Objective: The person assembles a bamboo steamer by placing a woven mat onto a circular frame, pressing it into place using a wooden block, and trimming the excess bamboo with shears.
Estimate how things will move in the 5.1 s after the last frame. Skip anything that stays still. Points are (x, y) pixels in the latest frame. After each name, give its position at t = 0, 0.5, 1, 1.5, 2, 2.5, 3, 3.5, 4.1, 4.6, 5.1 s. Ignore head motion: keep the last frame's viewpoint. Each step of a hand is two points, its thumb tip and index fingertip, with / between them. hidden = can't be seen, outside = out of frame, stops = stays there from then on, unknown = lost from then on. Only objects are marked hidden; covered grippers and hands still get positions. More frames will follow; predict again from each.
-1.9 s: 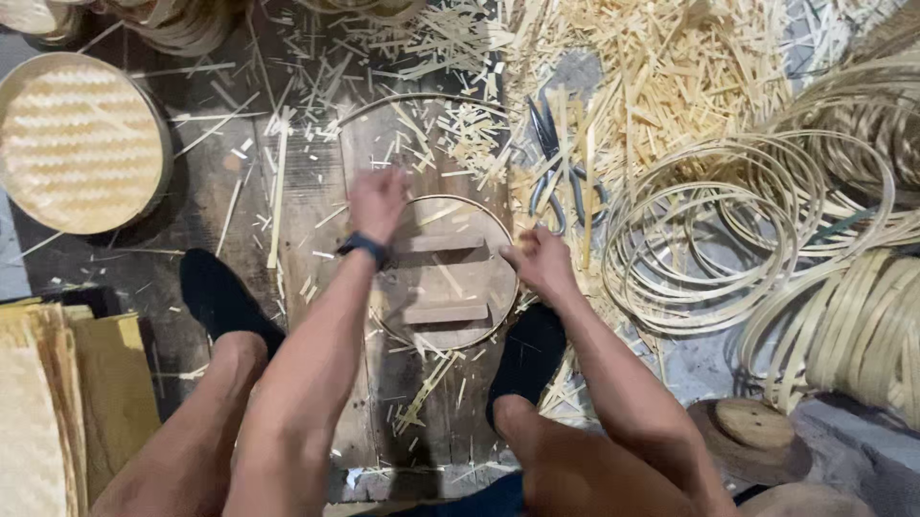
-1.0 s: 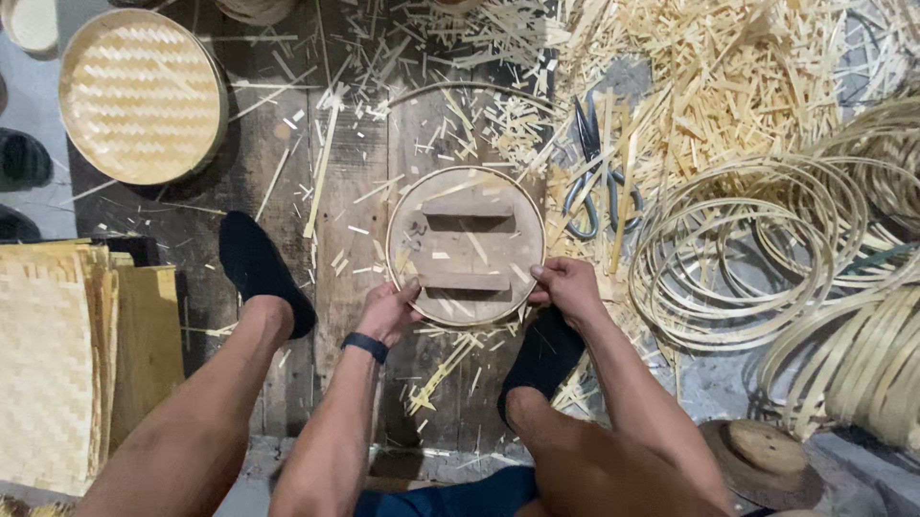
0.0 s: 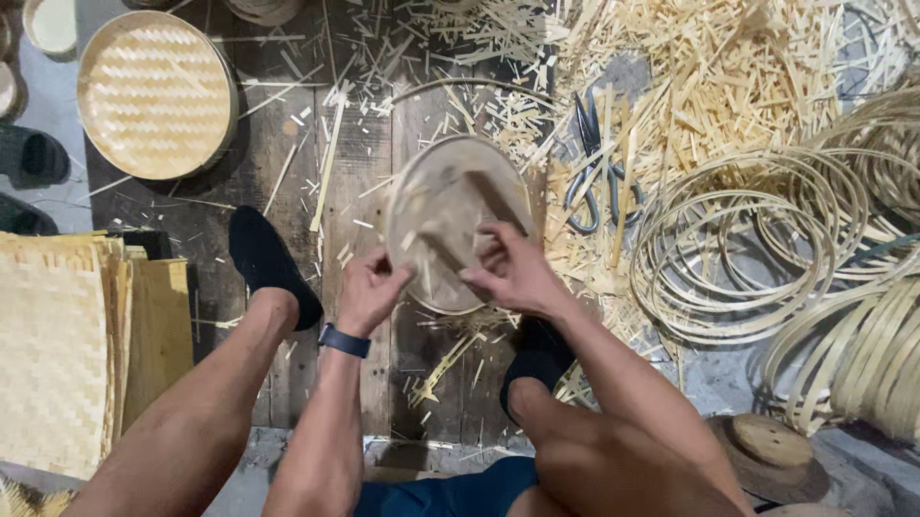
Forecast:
round wooden mold block: (457, 223) (502, 229) (510, 215) hidden hidden hidden hidden (466, 197) stops
round woven bamboo tray: (457, 224) (457, 202) (380, 198) (462, 211) (477, 208) (484, 207) (482, 197) (424, 147) (129, 73) (127, 70) (125, 80)
square woven bamboo mat: (43, 353) (43, 353) (43, 353) (43, 353) (43, 353) (43, 353) (43, 353) (43, 353) (43, 353) (43, 353) outside
left hand: (409, 264)/(407, 257) (403, 205)/(420, 199) (268, 155)/(291, 169) (388, 141)/(390, 144) (338, 229)/(337, 229) (392, 158)/(403, 168) (484, 284)/(492, 258) (389, 240)/(389, 244) (178, 150)/(179, 129) (163, 147)/(166, 131) (117, 357)/(36, 344)
right hand: (470, 270)/(490, 227) (502, 251)/(500, 242) (517, 239)/(503, 224) (548, 245)/(548, 253) (540, 251)/(547, 252) (525, 273)/(530, 262) (521, 281)/(516, 283) (538, 276)/(529, 279) (547, 264)/(538, 271) (548, 262)/(537, 270) (541, 259)/(529, 267)

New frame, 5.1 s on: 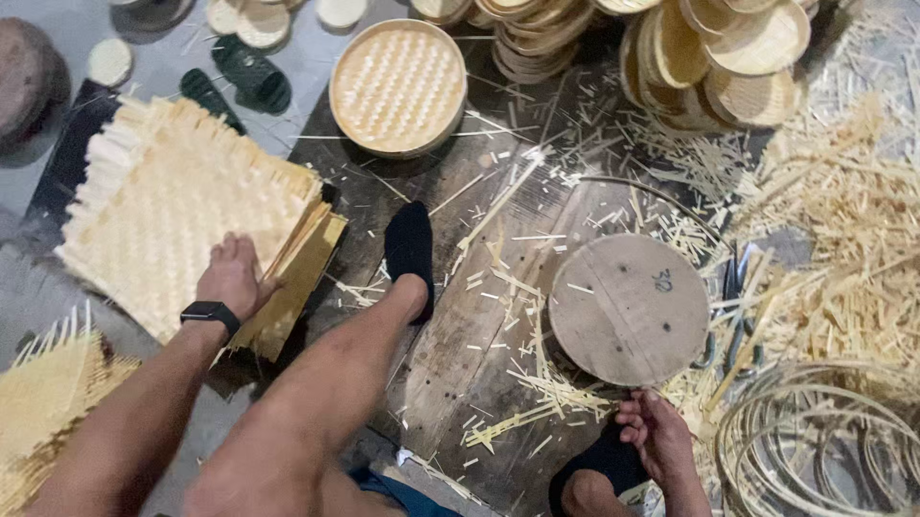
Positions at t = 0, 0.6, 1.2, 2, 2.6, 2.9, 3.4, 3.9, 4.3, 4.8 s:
square woven bamboo mat: (184, 213) (193, 196) (195, 194) (608, 281) (605, 317) (607, 322) (612, 316) (610, 307) (614, 305) (644, 319)
left hand: (288, 281)/(245, 240) (263, 265)/(234, 260) (226, 240)/(231, 244) (562, 371)/(582, 362) (555, 295)/(543, 285) (562, 300)/(546, 288) (579, 358)/(611, 346) (582, 374)/(619, 346) (586, 374)/(616, 340) (640, 360)/(647, 339)
right hand: (652, 394)/(635, 395) (654, 391)/(635, 389) (656, 393)/(637, 391) (724, 393)/(695, 380) (677, 374)/(686, 374) (679, 375)/(684, 373) (678, 374)/(683, 373) (678, 370)/(680, 367) (748, 435)/(797, 461) (788, 463)/(788, 463)

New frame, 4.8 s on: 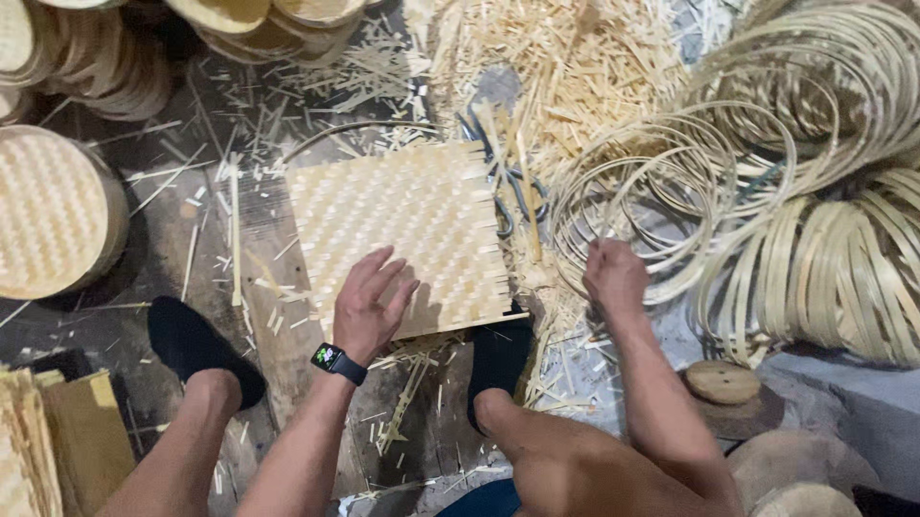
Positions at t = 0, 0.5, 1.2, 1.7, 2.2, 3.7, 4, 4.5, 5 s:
thin bamboo hoop: (632, 215) (438, 184) (395, 220) (404, 244) (406, 193) (394, 227) (395, 249) stops
left hand: (412, 284)/(402, 261) (313, 237)/(353, 222) (293, 257)/(313, 270) (283, 231)/(296, 259) (395, 272)/(367, 256) (303, 258)/(295, 244) (317, 267)/(311, 261) (320, 264)/(310, 258) (323, 262)/(315, 259)
right hand: (591, 245)/(592, 244) (518, 270)/(507, 265) (515, 184)/(480, 211) (502, 174)/(508, 214) (504, 184)/(477, 205) (485, 209)/(501, 190) (468, 225)/(468, 211) (469, 222)/(474, 214) (471, 217)/(476, 209)

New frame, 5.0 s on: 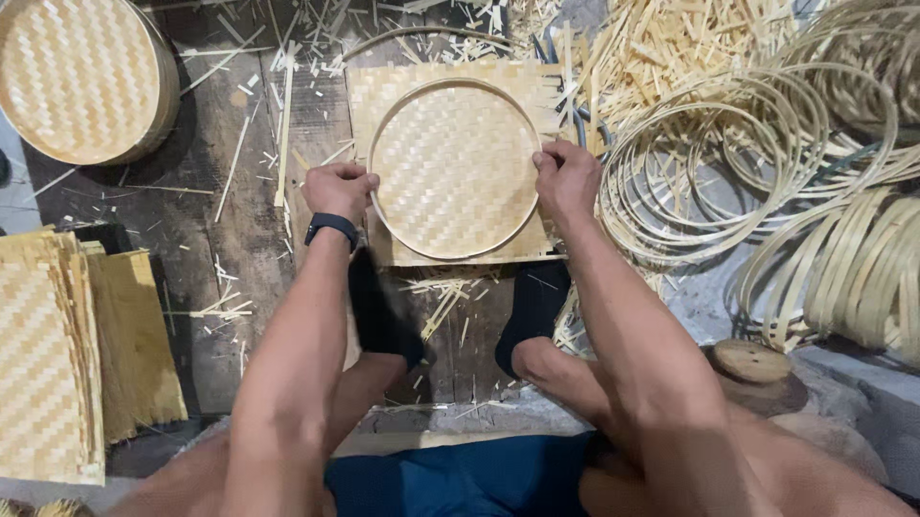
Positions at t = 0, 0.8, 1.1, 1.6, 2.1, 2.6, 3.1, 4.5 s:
square woven bamboo mat: (454, 165) (454, 165) (449, 161) (461, 150) (453, 149) (454, 150) (454, 158) (432, 130)
thin bamboo hoop: (454, 169) (454, 180) (458, 172) (464, 164) (457, 158) (454, 160) (454, 164) (432, 133)
left hand: (375, 177)/(368, 173) (376, 188)/(367, 183) (409, 115)/(402, 88) (445, 68)/(445, 65) (445, 64)/(446, 70) (446, 69)/(430, 86) (437, 63)/(421, 88) (307, 141)/(299, 144)
right hand: (541, 153)/(548, 146) (537, 165)/(544, 160) (442, 228)/(459, 175) (427, 255)/(419, 203) (459, 132)/(461, 127) (482, 65)/(487, 65) (502, 73)/(499, 104) (640, 111)/(675, 122)

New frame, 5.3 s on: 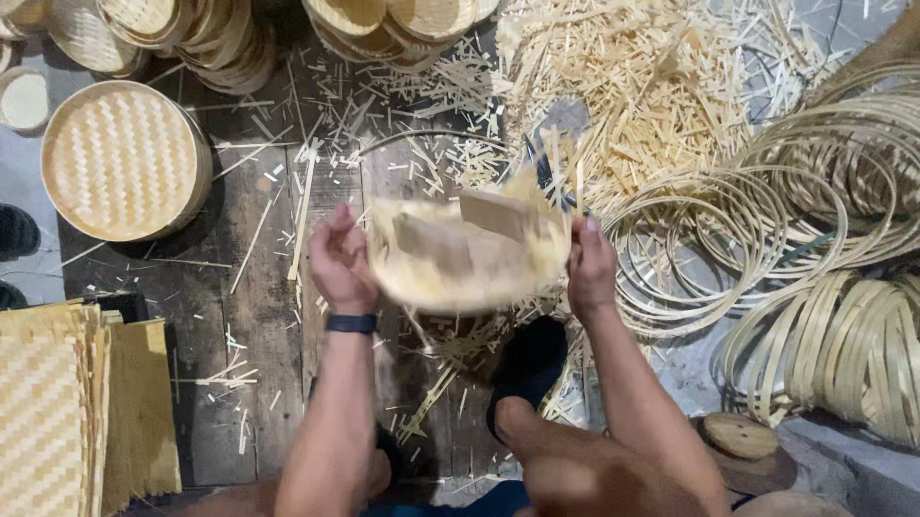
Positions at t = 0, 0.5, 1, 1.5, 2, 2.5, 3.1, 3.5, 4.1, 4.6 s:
round wooden mold block: (471, 241) (457, 261) (453, 260) (447, 244) (456, 259) (441, 242) (441, 242) (434, 243) stops
square woven bamboo mat: (469, 258) (457, 258) (453, 256) (450, 243) (459, 258) (445, 240) (445, 240) (438, 241) stops
large metal shears: (551, 175) (551, 175) (551, 175) (551, 175) (551, 175) (551, 175) (551, 175) (533, 143) (539, 261) (514, 229)
bunch of bamboo strip offcuts: (572, 169) (572, 169) (572, 169) (572, 169) (572, 169) (561, 169) (507, 127) (457, 87) stops
left hand: (319, 223)/(344, 224) (407, 238)/(387, 224) (400, 235)/(379, 216) (428, 278)/(378, 241) (425, 258)/(405, 213) (462, 279)/(471, 231) (460, 277)/(470, 229) (460, 278)/(472, 232) (453, 274)/(470, 240) (456, 286)/(470, 243)
right hand: (584, 219)/(560, 218) (511, 258)/(526, 233) (499, 248)/(517, 218) (476, 251)/(463, 217) (530, 245)/(531, 231) (556, 232)/(570, 212) (595, 183)/(604, 178) (524, 190)/(547, 167) (533, 281)/(554, 266) (526, 248)/(551, 238)

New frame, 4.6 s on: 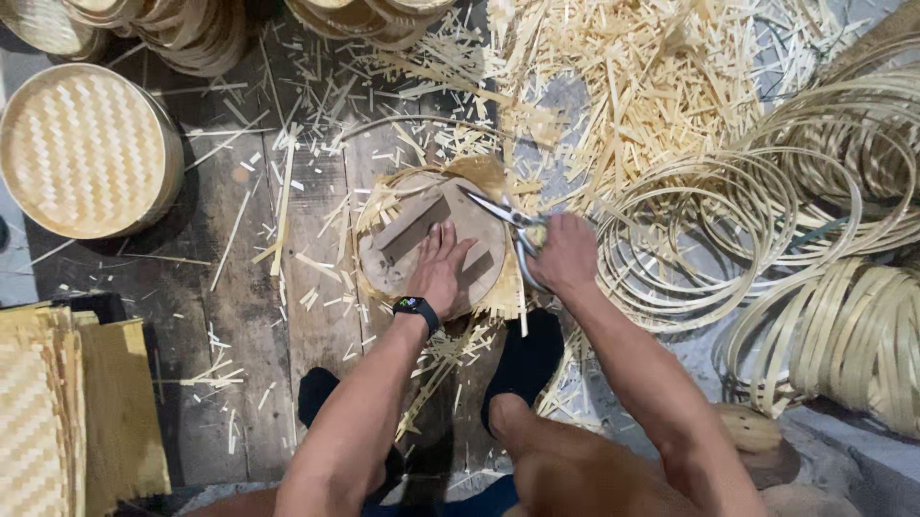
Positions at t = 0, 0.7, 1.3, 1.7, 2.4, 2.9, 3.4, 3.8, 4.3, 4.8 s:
large metal shears: (517, 227) (544, 219) (532, 211) (545, 217) (517, 199) (522, 198) (542, 204) (531, 197) (536, 206) (534, 209)
left hand: (458, 282)/(472, 238) (447, 290)/(470, 264) (456, 300)/(463, 283) (487, 228)/(409, 218) (488, 257)/(423, 213) (479, 285)/(445, 217) (469, 284)/(464, 226) (450, 294)/(470, 243) (437, 289)/(470, 273) (475, 284)/(464, 261)
right hand: (530, 242)/(557, 231) (553, 238)/(574, 225) (532, 232)/(563, 216) (549, 235)/(572, 222) (527, 218)/(552, 208) (541, 214)/(557, 205) (556, 210)/(564, 208) (540, 218)/(554, 212) (541, 213)/(551, 203) (544, 221)/(554, 209)

